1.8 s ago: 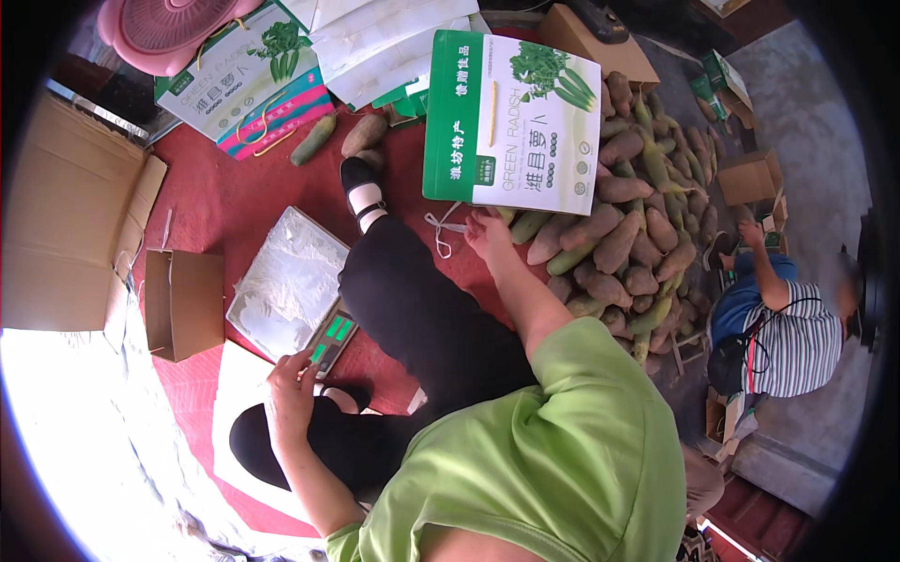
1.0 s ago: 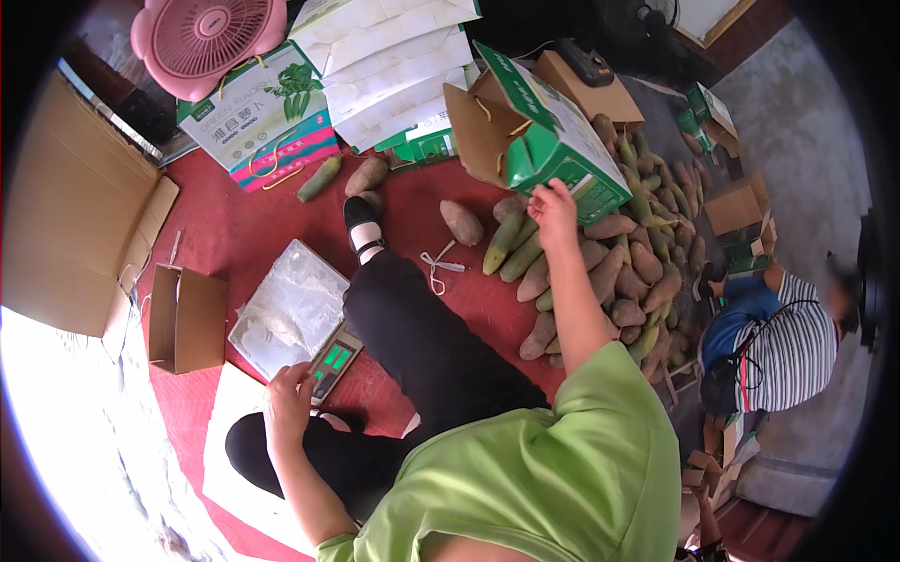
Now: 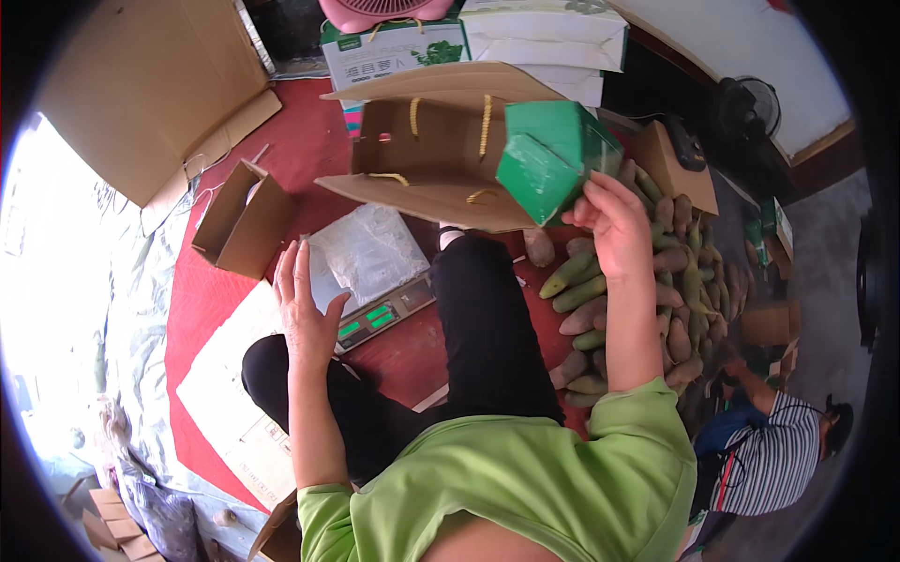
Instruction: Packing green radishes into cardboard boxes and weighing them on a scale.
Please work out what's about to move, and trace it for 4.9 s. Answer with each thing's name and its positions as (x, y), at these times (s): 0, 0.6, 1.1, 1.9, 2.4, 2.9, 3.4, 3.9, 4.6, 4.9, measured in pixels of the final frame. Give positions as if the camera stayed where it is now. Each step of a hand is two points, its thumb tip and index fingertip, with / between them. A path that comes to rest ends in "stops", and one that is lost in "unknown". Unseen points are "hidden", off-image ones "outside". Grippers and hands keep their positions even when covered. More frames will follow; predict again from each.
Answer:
green and white radish gift box: (471, 148) (308, 247) (341, 248) (340, 237) (349, 234) (343, 239) (347, 239) (339, 241) (330, 233) (328, 246)
long muddy brown radish: (642, 334) (642, 334) (642, 334) (642, 334) (642, 334) (642, 334) (642, 334) (631, 335) (531, 177) (315, 201)
left hand: (340, 298)/(306, 244) (283, 328)/(283, 318) (329, 311)/(333, 304) (308, 289)/(309, 283) (304, 286)/(299, 273) (299, 284)/(293, 276) (300, 287)/(297, 281) (304, 291)/(304, 283) (313, 288)/(313, 282) (315, 290)/(313, 288)
right hand: (593, 182)/(577, 181) (412, 175)/(415, 193) (392, 203)/(383, 193) (426, 172)/(424, 167) (516, 313)/(515, 314) (585, 357)/(590, 355) (626, 337)/(652, 346) (630, 330)/(634, 337) (538, 208)/(537, 155) (351, 224)/(326, 176)

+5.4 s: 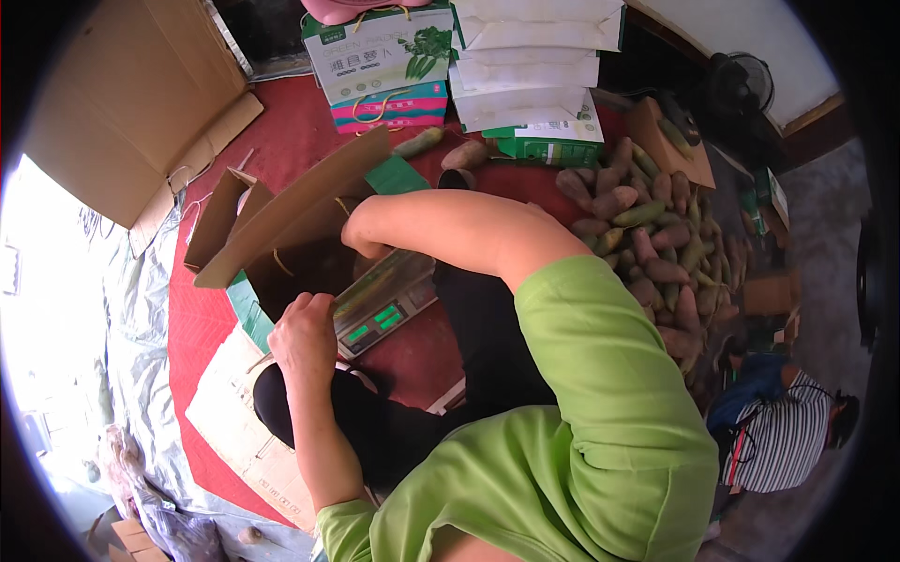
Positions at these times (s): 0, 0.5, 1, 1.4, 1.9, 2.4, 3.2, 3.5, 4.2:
green and white radish gift box: (321, 246) (345, 238) (358, 233) (360, 230) (356, 227) (343, 234) (329, 242) (333, 242) (341, 240)
slender green radish: (606, 320) (606, 320) (606, 320) (606, 320) (536, 316) (545, 326) (570, 171) (383, 178) hidden
left hand: (329, 305)/(328, 305) (324, 302)/(322, 296) (317, 293)/(312, 290) (313, 298)/(310, 294) (315, 302)/(315, 297) (325, 302)/(321, 299) (334, 296)/(329, 293) unknown
right hand: (393, 250)/(377, 244) (399, 173)/(380, 154) (550, 312)/(554, 309) (537, 316)/(553, 307) (531, 303)/(547, 285) (542, 311)/(554, 294) (593, 181)/(601, 155) (394, 164)/(392, 123) (343, 204)/(346, 189)

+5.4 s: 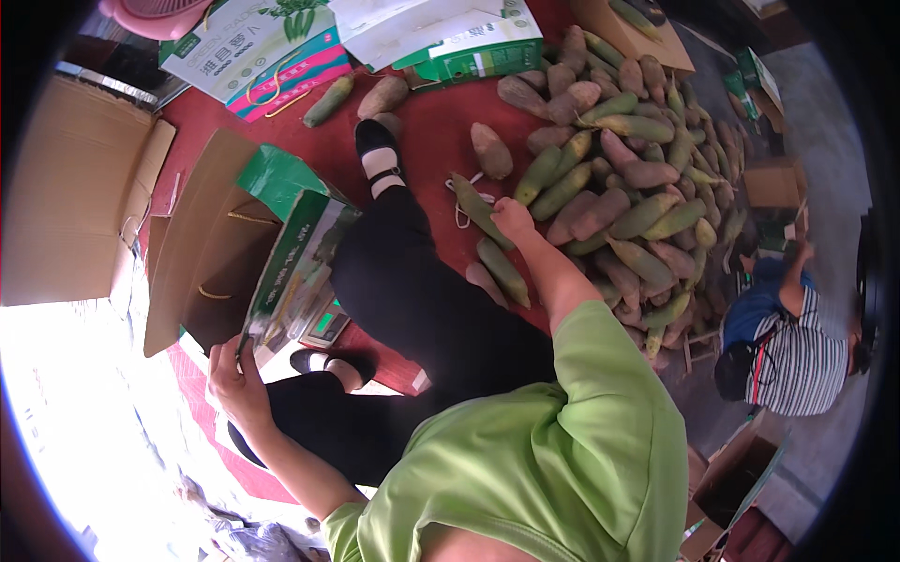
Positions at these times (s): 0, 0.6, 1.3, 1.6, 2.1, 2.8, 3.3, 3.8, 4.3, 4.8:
green and white radish gift box: (257, 256) (243, 263) (234, 287) (229, 295) (238, 283) (258, 254) (245, 253) (237, 281) (226, 285) (234, 283)
large green radish: (481, 211) (472, 197) (398, 49) (198, 266) hidden hidden hidden (273, 260) (273, 260) hidden
dark green radish: (503, 271) (503, 271) (503, 271) (503, 271) (503, 271) (503, 271) (500, 261) (499, 212) (227, 185) (249, 306)
left hand: (243, 345)/(240, 339) (257, 348)/(251, 343) (266, 345)/(261, 342) (260, 339)/(254, 339) (250, 337)/(243, 334) (242, 334)/(236, 330) (245, 344)/(241, 337) (264, 351)/(257, 344) (267, 350)/(262, 343) (255, 341)/(251, 338)
right hand: (493, 217)/(498, 209) (476, 215)/(489, 196) (401, 88)/(393, 27) (222, 269)/(199, 238) (205, 292)/(193, 267) (511, 257)/(518, 243) (507, 284)/(517, 262) (504, 245)/(508, 220) (306, 174)/(249, 131) (228, 286)/(210, 269)

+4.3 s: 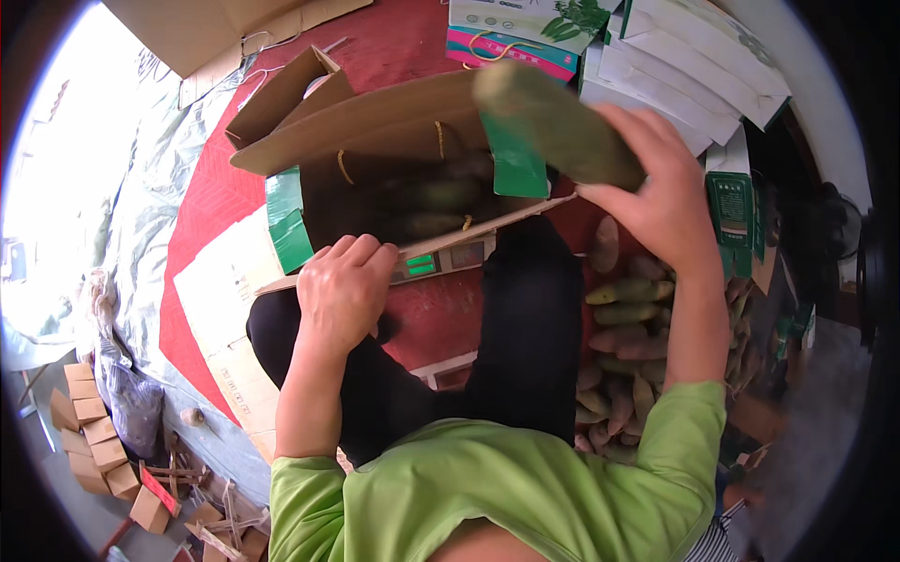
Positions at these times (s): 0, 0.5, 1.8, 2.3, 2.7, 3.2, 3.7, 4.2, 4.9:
green and white radish gift box: (401, 176) (412, 182) (437, 175) (443, 168) (413, 174) (413, 167) (443, 178) stops
dark green radish: (562, 129) (405, 214) hidden hidden hidden hidden hidden hidden hidden
green radish with long root: hidden hidden (632, 387) (645, 345) (706, 199) (382, 172) hidden hidden (415, 190)
left hand: (385, 266)/(388, 256) (382, 248)/(380, 242) (360, 225)/(356, 221) (372, 238)/(370, 232) (388, 241)/(381, 235) (388, 241)/(383, 234) (376, 229)/(371, 222) (359, 225)/(356, 218) (385, 241)/(383, 233)
right hand: (597, 183)/(600, 114) (405, 178)/(393, 147) (630, 401)/(648, 387) (639, 365)/(665, 347) (690, 236)/(722, 180) (403, 150)/(414, 122) (579, 302)/(582, 299) (624, 345)/(619, 353) (635, 338)/(630, 340)

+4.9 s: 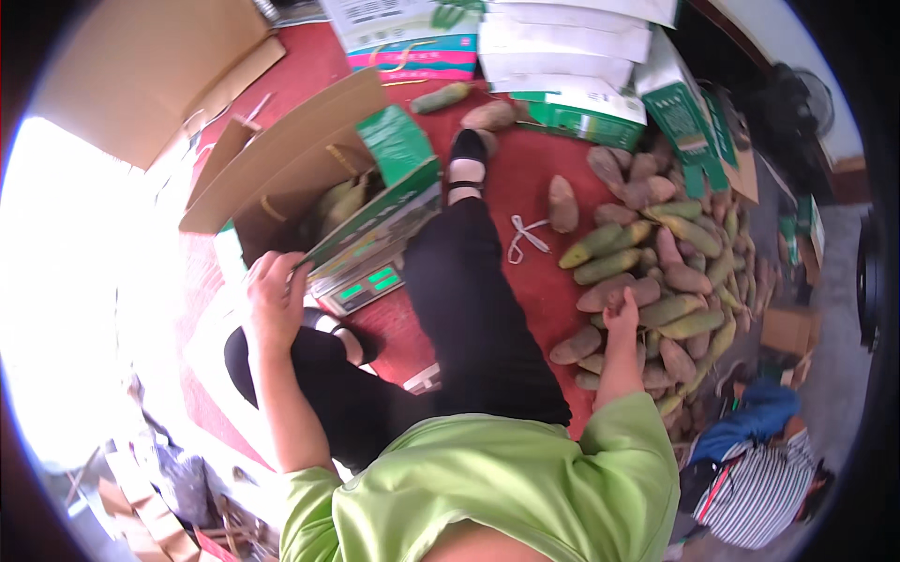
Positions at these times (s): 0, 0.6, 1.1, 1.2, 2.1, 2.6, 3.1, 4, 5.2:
green and white radish gift box: (330, 194) (308, 208) (305, 213) (303, 210) (332, 200) (322, 201) (326, 205) (325, 215) (300, 211)
muddy brown radish: (636, 294) (563, 152) (288, 203) (278, 220) hidden hidden hidden hidden hidden
plump green radish: (692, 325) (692, 325) (692, 325) (692, 325) (692, 325) (692, 325) (692, 325) (658, 294) (278, 183)
left hand: (303, 267)/(299, 260) (284, 295)/(281, 289) (284, 294)/(284, 289) (278, 295)/(281, 289) (265, 265)/(262, 252) (258, 259)/(255, 246) (257, 264)/(261, 249) (292, 266)/(280, 260) (285, 285)/(275, 277)
right hand: (624, 287)/(621, 291) (574, 197)/(574, 165) (346, 206)/(344, 175) (320, 214)/(315, 181) (552, 340)/(556, 333) (577, 334)/(576, 331) (640, 318)/(643, 318) (658, 302)/(660, 299) (314, 70)/(305, 68)

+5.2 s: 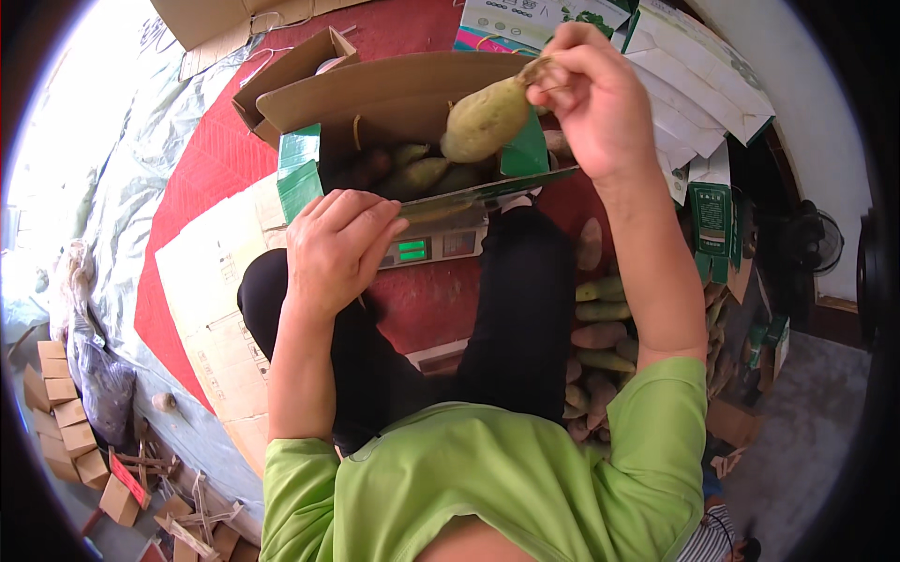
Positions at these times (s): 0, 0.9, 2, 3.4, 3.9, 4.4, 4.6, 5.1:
green and white radish gift box: (415, 152) (424, 164) (438, 157) (426, 161) (417, 145) (406, 144) (365, 147) (217, 264)
plump green radish: (488, 119) (404, 146) stops
left hand: (395, 221)/(392, 208) (382, 195)/(378, 186) (336, 177)/(343, 168) (398, 205)/(392, 190) (386, 198)/(376, 191) (366, 208)/(362, 203) (302, 221)/(299, 219) (197, 355)/(198, 358)
right hand: (572, 51)/(565, 44) (583, 149)/(571, 132) (525, 345)/(522, 339) (564, 263)/(562, 254) (544, 53)/(549, 36) (504, 59)/(509, 52) (449, 34)/(454, 28) (214, 171)/(217, 163)

